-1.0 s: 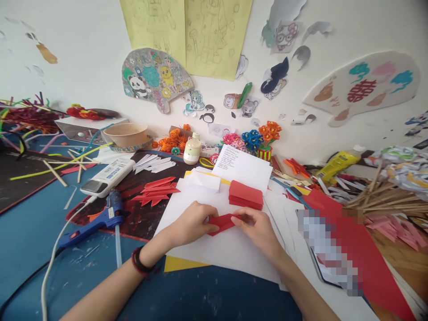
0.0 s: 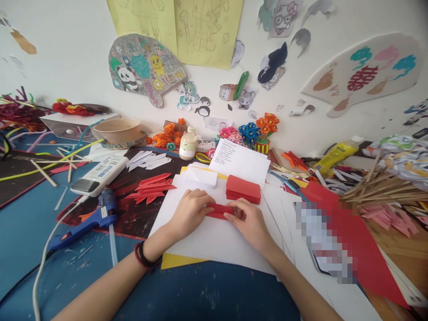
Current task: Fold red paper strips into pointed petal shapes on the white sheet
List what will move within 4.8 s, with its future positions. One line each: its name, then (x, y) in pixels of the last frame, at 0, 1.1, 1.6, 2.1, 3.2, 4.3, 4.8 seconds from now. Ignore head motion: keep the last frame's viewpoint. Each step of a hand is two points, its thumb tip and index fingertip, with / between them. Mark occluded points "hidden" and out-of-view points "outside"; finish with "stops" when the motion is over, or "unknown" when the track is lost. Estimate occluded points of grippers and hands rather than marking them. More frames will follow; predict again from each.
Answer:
left hand: (212, 206)/(214, 206) (207, 206)/(210, 206) (207, 204)/(212, 205) (209, 208)/(206, 213) (208, 212)/(207, 213) (209, 212)/(211, 210) (210, 213)/(212, 210)
right hand: (227, 212)/(226, 207) (219, 210)/(219, 205) (222, 209)/(221, 208) (227, 206)/(227, 219) (223, 213)/(219, 211) (225, 209)/(223, 210) (228, 211)/(222, 211)

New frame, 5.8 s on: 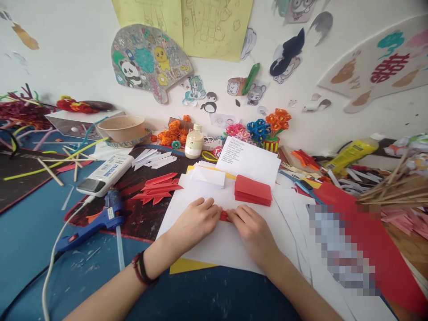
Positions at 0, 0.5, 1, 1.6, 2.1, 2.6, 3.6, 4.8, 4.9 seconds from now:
left hand: (215, 215)/(214, 218) (220, 216)/(217, 216) (219, 217)/(220, 215) (218, 217)/(217, 219) (205, 213)/(207, 215) (217, 209)/(215, 208) (215, 214)/(209, 221) (217, 213)/(214, 218) (216, 213)/(211, 218)
right hand: (233, 215)/(228, 215) (233, 215)/(228, 214) (240, 216)/(233, 213) (231, 216)/(227, 219) (238, 219)/(229, 216) (234, 216)/(235, 221) (241, 220)/(231, 222) (233, 215)/(232, 220) (236, 216)/(234, 221)

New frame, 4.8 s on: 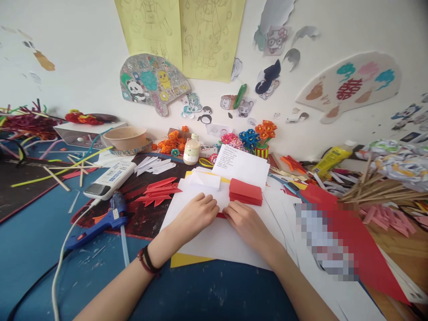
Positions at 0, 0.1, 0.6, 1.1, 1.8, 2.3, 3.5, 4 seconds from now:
left hand: (214, 212)/(211, 216) (213, 212)/(209, 216) (212, 215)/(206, 219) (213, 214)/(209, 218) (221, 216)/(217, 222) (216, 211)/(215, 216) (213, 208)/(212, 215) (212, 208)/(208, 215)
right hand: (228, 213)/(227, 218) (231, 214)/(229, 219) (237, 216)/(231, 222) (229, 215)/(227, 217) (227, 217)/(226, 222) (234, 215)/(232, 220) (231, 219)/(230, 225) (231, 217)/(234, 225)

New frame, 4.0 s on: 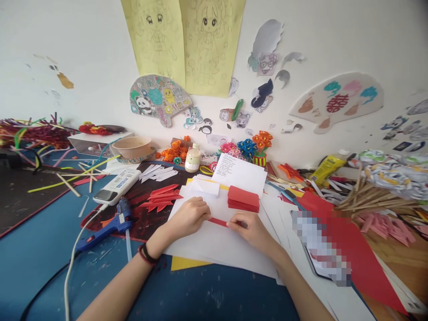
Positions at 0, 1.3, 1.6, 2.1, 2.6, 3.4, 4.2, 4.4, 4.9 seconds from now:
red paper strip: hidden (246, 198) (246, 198) (249, 198) (249, 184) (226, 217) (227, 222) (224, 222) (223, 220)
left hand: (210, 213)/(207, 220) (164, 190)/(164, 187) (224, 198)/(226, 195) (241, 200)/(235, 200) (238, 184)/(235, 190) (218, 210)/(213, 213) (217, 223)/(214, 228) (218, 226)/(213, 232) (221, 238)/(228, 230)
right hand: (228, 222)/(231, 230) (239, 215)/(241, 224) (246, 221)/(258, 228) (246, 225)/(255, 230) (244, 221)/(253, 232) (237, 216)/(245, 223) (227, 228)/(228, 217) (228, 228)/(226, 232) (229, 222)/(226, 227)

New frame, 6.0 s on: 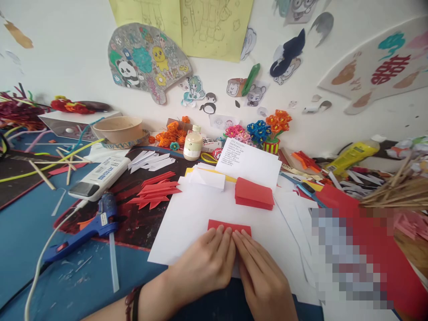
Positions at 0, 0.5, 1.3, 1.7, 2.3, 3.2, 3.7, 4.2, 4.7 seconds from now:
left hand: (230, 254)/(237, 239) (227, 248)/(235, 235) (227, 244)/(231, 238) (225, 239)/(227, 238) (223, 225)/(220, 222) (220, 223)/(220, 221) (221, 224)/(219, 219) (221, 225)/(219, 218) (226, 228)/(221, 215)

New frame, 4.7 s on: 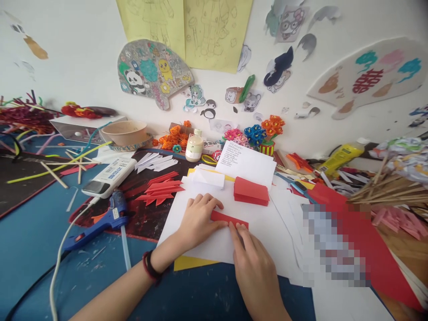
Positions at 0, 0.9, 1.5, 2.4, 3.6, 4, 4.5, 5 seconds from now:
red paper strip: (229, 220) (230, 221) (229, 221) (230, 222) (229, 215) (228, 204) (231, 212) (219, 222)
left hand: (226, 221)/(222, 210) (214, 216)/(216, 204) (213, 215)/(215, 204) (215, 217)/(222, 208) (216, 212)/(213, 221) (219, 203)/(213, 219) (231, 221)/(229, 209) (215, 205)/(212, 215)
right hand: (244, 246)/(231, 225) (243, 245)/(222, 223) (250, 250)/(232, 226) (255, 252)/(244, 232) (240, 209)/(245, 214) (243, 206)/(231, 191) (230, 210)/(226, 206) (224, 218)/(226, 230)

